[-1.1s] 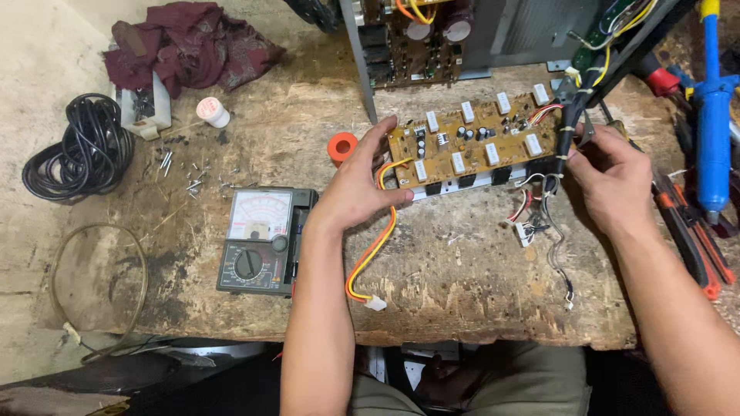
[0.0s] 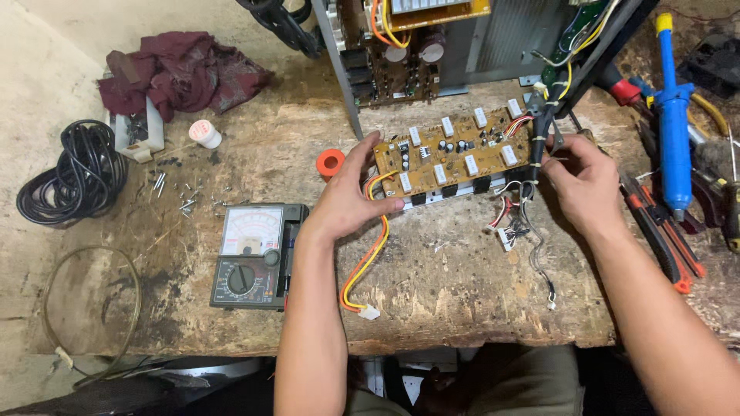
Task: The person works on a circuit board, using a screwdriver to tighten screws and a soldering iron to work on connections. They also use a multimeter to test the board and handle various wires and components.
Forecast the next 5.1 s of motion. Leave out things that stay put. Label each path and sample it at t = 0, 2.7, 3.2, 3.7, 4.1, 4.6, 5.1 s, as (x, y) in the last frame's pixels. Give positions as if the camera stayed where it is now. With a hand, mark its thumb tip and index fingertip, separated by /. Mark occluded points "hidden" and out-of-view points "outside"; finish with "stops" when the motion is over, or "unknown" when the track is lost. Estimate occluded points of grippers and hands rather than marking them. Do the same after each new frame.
yellow and black screwdriver: hidden hidden hidden hidden (479, 135) (447, 148) (429, 158)
small metal screw: hidden hidden (188, 199) (280, 163) (370, 128) (362, 137) (355, 138)
left hand: (401, 206)/(376, 135) (184, 212)/(183, 204) (196, 211)/(183, 198) (251, 158)/(243, 150) (367, 141)/(371, 136) (354, 140)/(363, 139) (348, 139)/(358, 138)

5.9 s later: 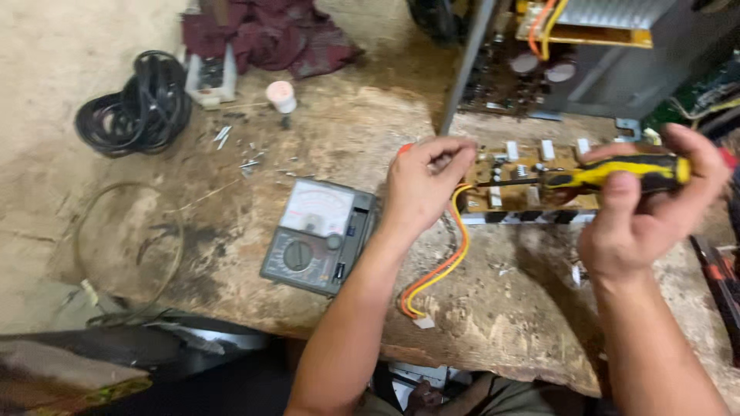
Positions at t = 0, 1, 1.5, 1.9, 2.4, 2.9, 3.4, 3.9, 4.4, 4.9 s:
yellow and black screwdriver: (585, 177) (564, 177) (523, 157) (533, 160) (526, 162) (530, 160) hidden hidden hidden (508, 166)
brown circuit board with heatsink and wires: (538, 185) (532, 180) (509, 197) (513, 198) (512, 199) (514, 198) (497, 204) (510, 206) (498, 212) (534, 188)
left hand: (469, 153)/(472, 147) (496, 187)/(490, 190) (494, 201)/(492, 189) (485, 199)/(491, 191) (486, 201)/(489, 187) (487, 200)/(485, 186) (490, 203)/(478, 200) (493, 204)/(487, 202) (496, 207)/(476, 205) (381, 202)/(364, 169)
right hand: (629, 173)/(668, 139) (567, 177)/(597, 138) (500, 165)/(531, 126) (502, 164)/(550, 137) (509, 175)/(528, 141) (509, 173)/(530, 140) (487, 173)/(524, 160) (488, 164)/(534, 143) (489, 176)/(525, 159) (501, 185)/(505, 154)

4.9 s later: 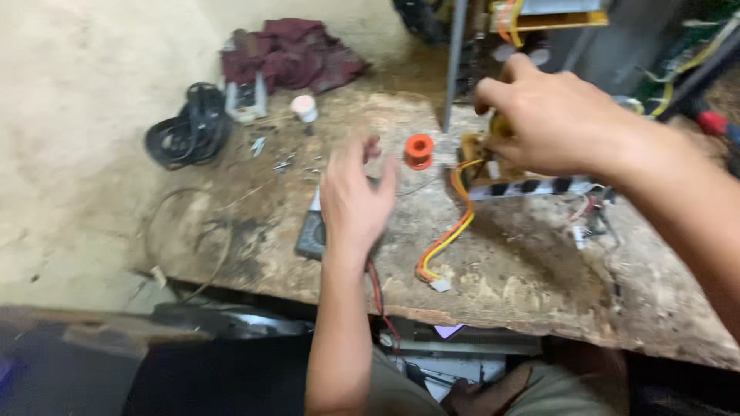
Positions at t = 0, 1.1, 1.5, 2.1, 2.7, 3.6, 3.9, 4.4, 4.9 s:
yellow and black screwdriver: (497, 127) (573, 124) (543, 144) (630, 117) (565, 130) (572, 122) (549, 99) (526, 92) (518, 91)
gray analog multimeter: (317, 226) (291, 222) (286, 223) (280, 224) stops
brown circuit board with heatsink and wires: (532, 173) (532, 173) (532, 173) (532, 173) (532, 173) (532, 173) (542, 156) (540, 164) (538, 164)
small metal screw: hidden hidden hidden hidden (465, 112) (482, 102) (476, 112) (470, 129) (469, 132)
left hand: (397, 168)/(382, 142) (280, 172)/(281, 167) (291, 145)/(290, 147) (467, 100)/(465, 96) (457, 111)/(465, 110) (446, 93)/(452, 103) (469, 149)/(464, 134) (473, 154)/(466, 134) (471, 155)/(466, 134)
right hand: (493, 142)/(495, 118) (584, 131)/(596, 118) (551, 149)/(562, 142) (640, 130)/(662, 121) (574, 141)/(593, 136) (594, 119)/(623, 111) (562, 91)/(581, 78) (528, 83)/(541, 66) (516, 86)/(524, 69)

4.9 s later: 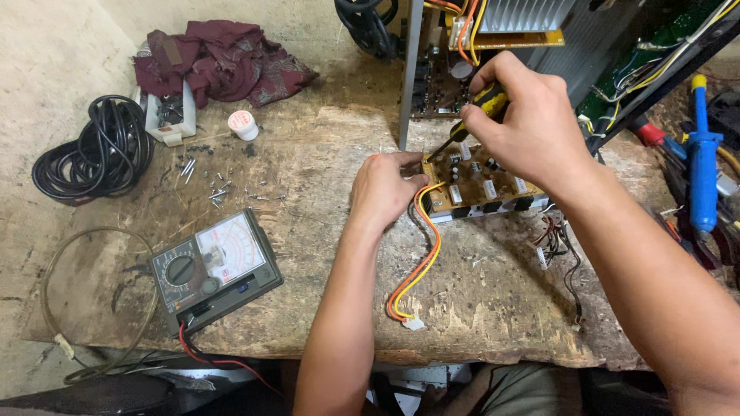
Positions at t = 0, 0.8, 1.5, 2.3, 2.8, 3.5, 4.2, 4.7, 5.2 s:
yellow and black screwdriver: (474, 117) (437, 113) (437, 114) (434, 127) (426, 141) (437, 126) (442, 141) (438, 126) (432, 127)
left hand: (427, 180)/(420, 155) (412, 183)/(418, 165) (420, 183)/(422, 170) (424, 184)/(424, 166) (413, 184)/(421, 166) (431, 182)/(423, 159) (424, 183)/(430, 164) (426, 182)/(422, 167) (402, 194)/(411, 173)
right hand: (472, 111)/(480, 93) (430, 104)/(431, 85) (427, 115)/(447, 81) (439, 103)/(441, 86) (426, 104)/(423, 103) (436, 112)/(445, 85) (430, 102)/(445, 90) (421, 89)/(448, 86) (420, 87)/(429, 74)

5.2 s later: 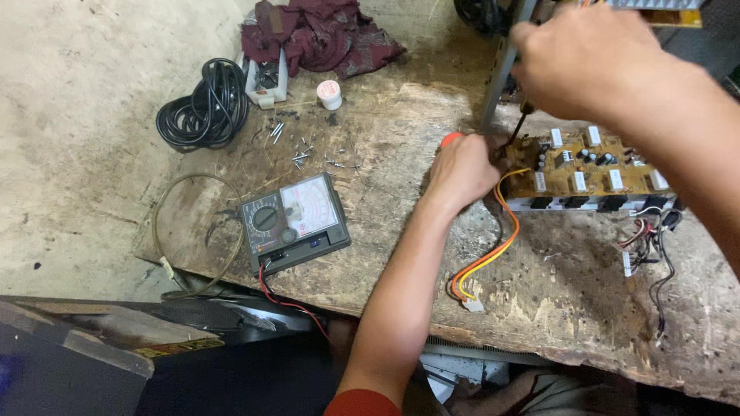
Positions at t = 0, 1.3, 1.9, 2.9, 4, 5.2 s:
yellow and black screwdriver: (528, 104) (720, 183) outside outside outside outside
small metal screw: hidden hidden hidden (626, 149) outside outside
left hand: (481, 173)/(492, 154) (300, 151)/(288, 151) (328, 116)/(326, 115) (620, 150)/(633, 144) (696, 238)/(674, 205) (678, 218)/(669, 180)
right hand: (525, 60)/(535, 48) (733, 227)/(710, 251) outside outside outside outside

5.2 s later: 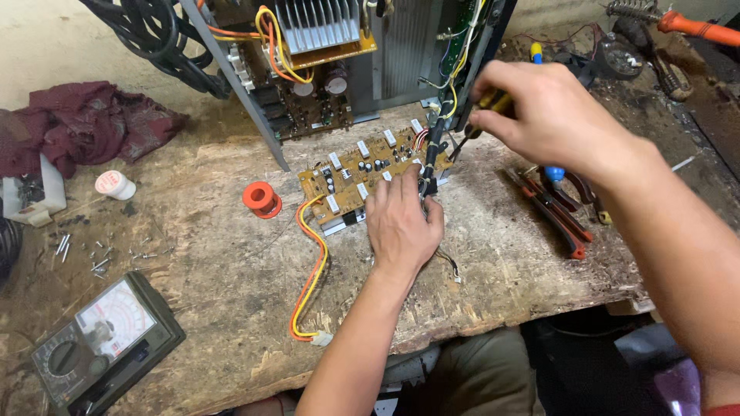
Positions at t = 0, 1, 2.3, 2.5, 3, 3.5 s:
yellow and black screwdriver: (478, 125) (464, 108) (458, 119) stops
left hand: (430, 198)/(414, 170) (444, 189)/(414, 110) (451, 190)/(414, 112) stops
right hand: (473, 120)/(479, 99) (465, 114)/(462, 102) (470, 106)/(457, 79) (435, 82)/(468, 66) (439, 76)/(473, 72) (447, 91)/(460, 71)

